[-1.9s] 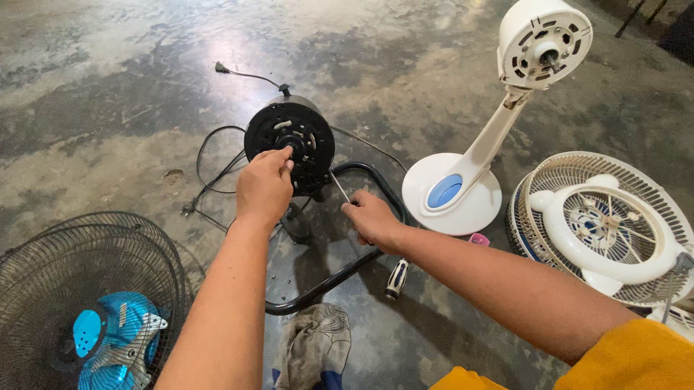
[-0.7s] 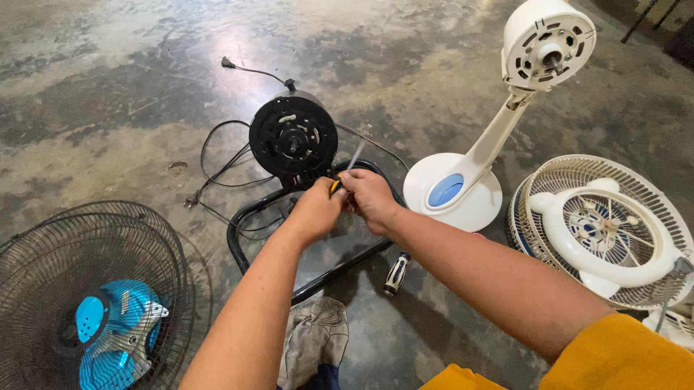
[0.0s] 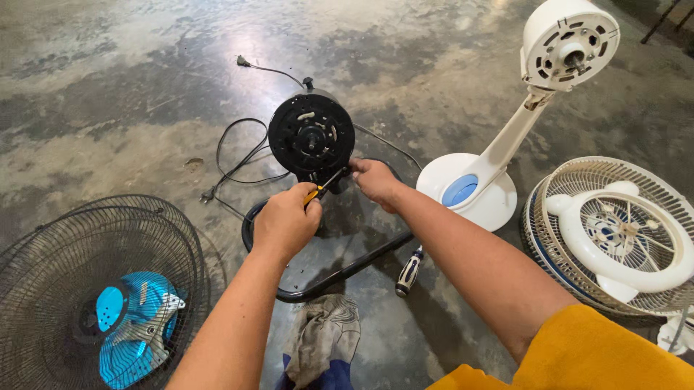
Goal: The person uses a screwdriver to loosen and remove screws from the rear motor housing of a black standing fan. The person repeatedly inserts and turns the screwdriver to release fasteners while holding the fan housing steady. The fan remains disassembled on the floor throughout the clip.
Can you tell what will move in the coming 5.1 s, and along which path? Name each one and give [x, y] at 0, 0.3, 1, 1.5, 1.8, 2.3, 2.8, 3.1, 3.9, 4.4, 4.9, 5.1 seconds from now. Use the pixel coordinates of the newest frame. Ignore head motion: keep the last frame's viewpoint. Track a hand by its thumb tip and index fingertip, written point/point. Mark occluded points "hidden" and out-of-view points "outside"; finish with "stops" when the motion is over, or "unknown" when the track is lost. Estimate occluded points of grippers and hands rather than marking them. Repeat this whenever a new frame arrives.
yellow and black handled screwdriver: [320, 190] [321, 191] [316, 192] [339, 187] [342, 188] [341, 182] [339, 188] [338, 191] [338, 189] [335, 192] [338, 192] [333, 182]
left hand: [314, 201]/[312, 187] [317, 202]/[315, 187] [311, 196]/[310, 188] [337, 208]/[334, 207] [346, 195]/[331, 200] [344, 184]/[347, 200] [343, 207]/[335, 206] [337, 194]/[343, 203] [334, 202]/[328, 204] [333, 197]/[336, 194] [342, 201]/[332, 200] [325, 194]/[323, 196]
right hand: [355, 176]/[342, 166] [355, 176]/[344, 164] [355, 180]/[343, 164] [359, 183]/[347, 164] [358, 184]/[344, 162] [362, 187]/[342, 163] [358, 183]/[342, 163] [360, 184]/[344, 165] [357, 183]/[345, 166] [363, 187]/[344, 167] stops

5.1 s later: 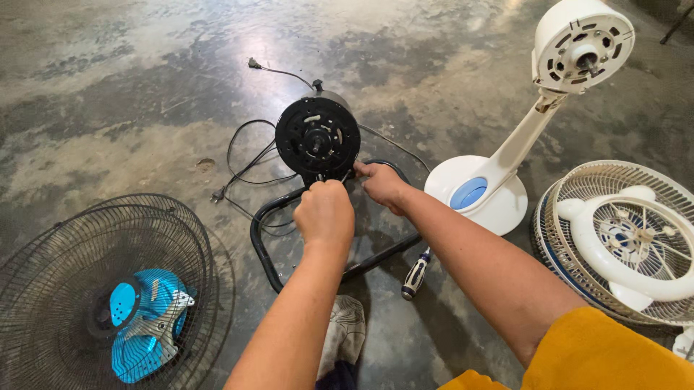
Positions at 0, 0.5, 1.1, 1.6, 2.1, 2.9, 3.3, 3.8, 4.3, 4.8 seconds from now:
left hand: [333, 194]/[331, 196] [336, 190]/[330, 197] [367, 202]/[364, 206] [337, 205]/[335, 204] [336, 204]/[335, 203] [332, 194]/[332, 198] [331, 194]/[337, 196] [339, 196]/[336, 196] [339, 188]/[330, 190] [331, 193]/[336, 195]
right hand: [370, 189]/[351, 165] [366, 188]/[354, 165] [360, 175]/[357, 164] [358, 171]/[360, 168] [357, 176]/[361, 177] stops

